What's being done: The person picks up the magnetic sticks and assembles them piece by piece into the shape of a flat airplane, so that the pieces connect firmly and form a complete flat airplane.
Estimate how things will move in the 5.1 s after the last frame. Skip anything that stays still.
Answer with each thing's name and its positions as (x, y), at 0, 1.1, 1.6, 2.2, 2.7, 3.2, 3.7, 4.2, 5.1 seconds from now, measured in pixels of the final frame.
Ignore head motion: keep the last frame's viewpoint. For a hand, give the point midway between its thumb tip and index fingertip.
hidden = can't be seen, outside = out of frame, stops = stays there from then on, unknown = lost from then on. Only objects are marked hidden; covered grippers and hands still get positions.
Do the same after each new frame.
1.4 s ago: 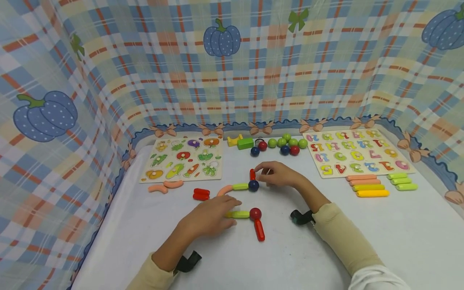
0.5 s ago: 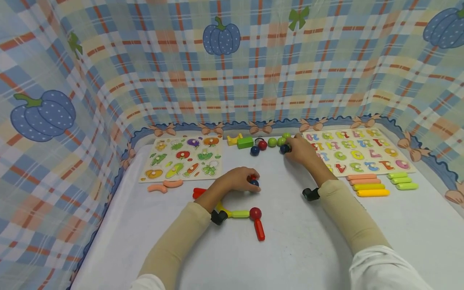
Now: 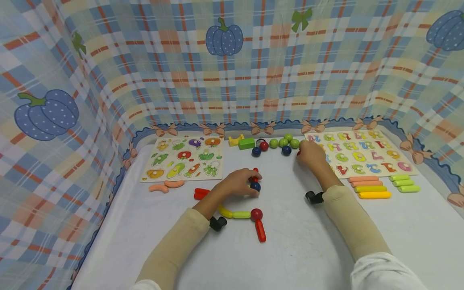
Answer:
red magnetic ball: (299, 153) (254, 163) stops
dark blue magnetic ball: (286, 151) (286, 151) (287, 150) (287, 150) (276, 193) (277, 244) (261, 246) stops
left hand: (261, 186) (261, 186) (260, 185) (263, 235) (260, 232) (263, 227) (262, 225) (261, 226) (243, 217)
right hand: (299, 155) (255, 162) (268, 152) (285, 151) (274, 192) (275, 243) (259, 252) (260, 252) (269, 228)

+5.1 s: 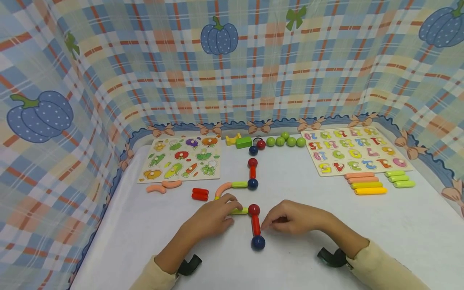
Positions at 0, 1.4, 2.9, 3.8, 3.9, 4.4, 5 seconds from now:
pink curved magnetic stick: (171, 184) (174, 189) (263, 153) (257, 158) stops
left hand: (241, 216) (231, 234) (232, 233) (229, 233) (230, 233) (229, 232) (229, 243)
right hand: (266, 226) (186, 190) (268, 148) (255, 159) (256, 159) (256, 158) (231, 156)

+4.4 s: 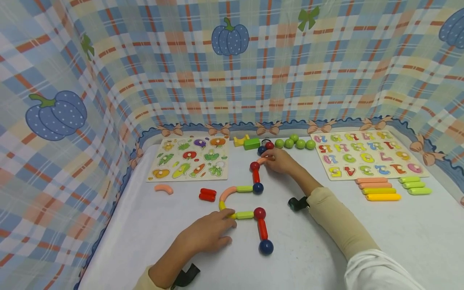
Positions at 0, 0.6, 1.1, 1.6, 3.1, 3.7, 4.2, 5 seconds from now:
pink curved magnetic stick: (165, 188) (165, 188) (165, 188) (165, 191) (281, 241) (283, 243) (284, 250) (288, 252)
left hand: (236, 234) (236, 245) (240, 252) (241, 252) (259, 248) (271, 253) (271, 253) (276, 256)
right hand: (264, 160) (239, 157) (173, 188) (177, 197) (283, 236) (279, 246) (285, 245) (272, 160)

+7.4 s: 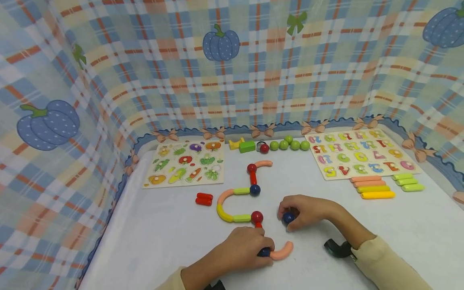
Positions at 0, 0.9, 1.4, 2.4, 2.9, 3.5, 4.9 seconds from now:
dark blue magnetic ball: (289, 218) (298, 241) stops
red magnetic ball: (264, 148) (264, 148) (264, 148) (273, 160) stops
long orange-yellow magnetic stick: (378, 195) (378, 195) (378, 195) (378, 195) (378, 195) (378, 195) (375, 209)
left hand: (274, 257) (276, 252) (259, 177) (256, 165) (255, 166) (255, 167) (260, 171)
right hand: (286, 224) (285, 210) (265, 149) (269, 164) (268, 166) (298, 168) (363, 206)

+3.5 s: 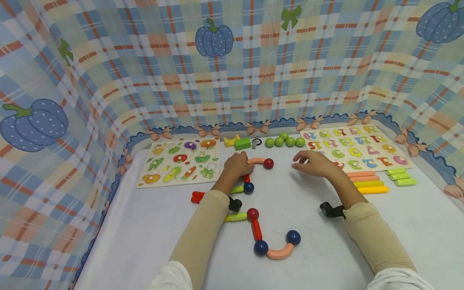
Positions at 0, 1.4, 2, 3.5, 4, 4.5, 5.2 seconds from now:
long orange-yellow magnetic stick: (373, 190) (370, 205) (277, 185) (271, 172) stops
long yellow magnetic stick: (369, 184) (369, 184) (369, 184) hidden (362, 185) (363, 200) (291, 214)
left hand: (251, 164) (255, 168) (255, 169) (254, 172) (292, 263) (286, 261) (285, 263)
right hand: (294, 165) (357, 202) (278, 181) (338, 177) (365, 185) (356, 198) (291, 212)

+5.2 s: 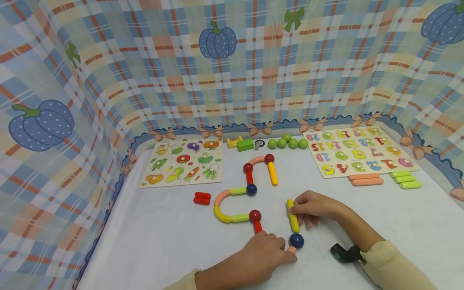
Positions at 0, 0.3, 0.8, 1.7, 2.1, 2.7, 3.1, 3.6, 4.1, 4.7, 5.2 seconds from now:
pink curved magnetic stick: (292, 250) (289, 260) (283, 267) (289, 271) (281, 272) stops
dark blue magnetic ball: (297, 241) (299, 247) (299, 260) (302, 265) (300, 269) stops
long yellow magnetic stick: (293, 216) (292, 223) (292, 233) (292, 237) (294, 244) stops
green magnetic ball: (303, 143) (303, 143) (303, 143) (303, 143) (303, 143) (303, 143) (303, 143) (302, 144) (300, 156) (296, 173) (276, 188)
left hand: (287, 265) (284, 259) (277, 264) (297, 268) (296, 271) (296, 271) (290, 256) (277, 189) (275, 185) stops
right hand: (294, 213) (293, 220) (296, 230) (299, 246) (294, 230) (294, 230) (294, 203) (300, 144) (302, 144) (294, 173) (282, 187)

